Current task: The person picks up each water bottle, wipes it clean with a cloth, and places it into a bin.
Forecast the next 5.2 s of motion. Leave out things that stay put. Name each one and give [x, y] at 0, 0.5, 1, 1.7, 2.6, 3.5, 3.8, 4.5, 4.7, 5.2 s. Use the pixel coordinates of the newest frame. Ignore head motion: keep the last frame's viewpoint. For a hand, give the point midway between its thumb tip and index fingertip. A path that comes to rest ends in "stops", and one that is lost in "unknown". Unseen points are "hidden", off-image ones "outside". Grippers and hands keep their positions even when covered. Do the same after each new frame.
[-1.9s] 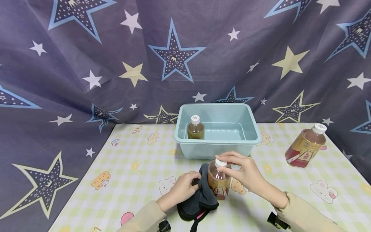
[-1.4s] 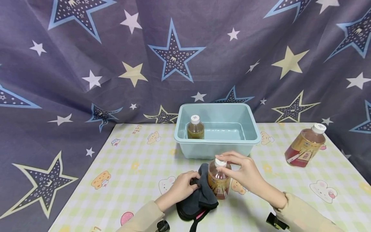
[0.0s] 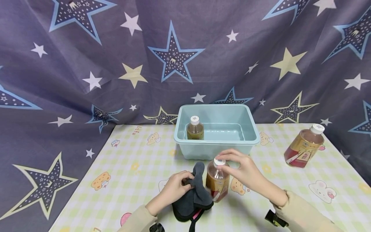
dark gray cloth: [193, 198] [193, 199] [194, 200] [193, 199] [199, 189] [199, 194] [198, 196] [197, 202] [197, 202] [200, 194]
left hand: [189, 182] [189, 183] [190, 183] [189, 182] [194, 172] [194, 177] [194, 180] [194, 184] [194, 184] [194, 178]

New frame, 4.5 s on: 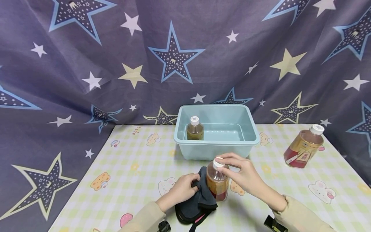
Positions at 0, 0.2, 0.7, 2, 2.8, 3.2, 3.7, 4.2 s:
dark gray cloth: [197, 202] [197, 203] [200, 195] [199, 196] [198, 200] [198, 199] [199, 192] [200, 192]
left hand: [194, 185] [194, 184] [194, 178] [195, 180] [195, 183] [194, 182] [195, 175] [194, 176]

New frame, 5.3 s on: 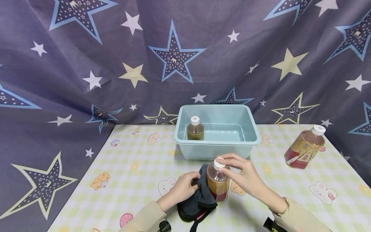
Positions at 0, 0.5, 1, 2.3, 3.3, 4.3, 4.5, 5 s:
dark gray cloth: [198, 200] [197, 200] [193, 198] [190, 198] [190, 198] [197, 188] [198, 189] [198, 192]
left hand: [194, 183] [194, 182] [188, 181] [186, 181] [186, 182] [193, 171] [193, 172] [193, 176]

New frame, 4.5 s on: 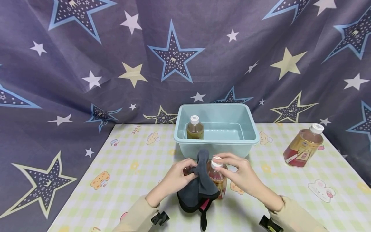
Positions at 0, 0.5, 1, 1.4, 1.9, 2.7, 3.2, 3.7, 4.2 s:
dark gray cloth: [198, 188] [198, 191] [197, 196] [196, 200] [196, 201] [198, 188] [197, 194] [196, 198] [196, 199]
left hand: [193, 171] [193, 175] [193, 180] [192, 183] [193, 183] [192, 172] [192, 178] [192, 182] [192, 182]

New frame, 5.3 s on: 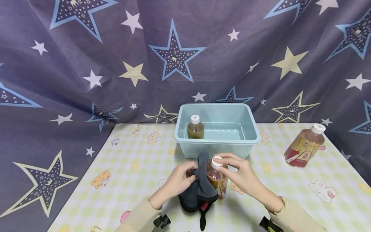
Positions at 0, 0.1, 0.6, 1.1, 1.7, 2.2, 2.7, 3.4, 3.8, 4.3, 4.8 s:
dark gray cloth: [198, 188] [198, 189] [197, 195] [196, 198] [196, 198] [194, 197] [190, 195] [190, 195] [190, 195] [191, 195] [194, 189]
left hand: [193, 173] [193, 175] [193, 179] [193, 181] [193, 181] [190, 180] [185, 178] [185, 179] [186, 179] [185, 178] [188, 172]

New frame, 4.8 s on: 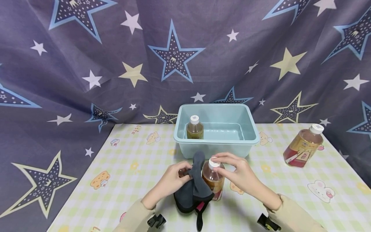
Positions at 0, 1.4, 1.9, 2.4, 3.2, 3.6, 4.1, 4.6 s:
dark gray cloth: [193, 189] [194, 200] [194, 200] [195, 190] [195, 191] [193, 196] [193, 199] [195, 191]
left hand: [188, 173] [189, 183] [190, 183] [190, 175] [190, 176] [190, 180] [189, 182] [189, 175]

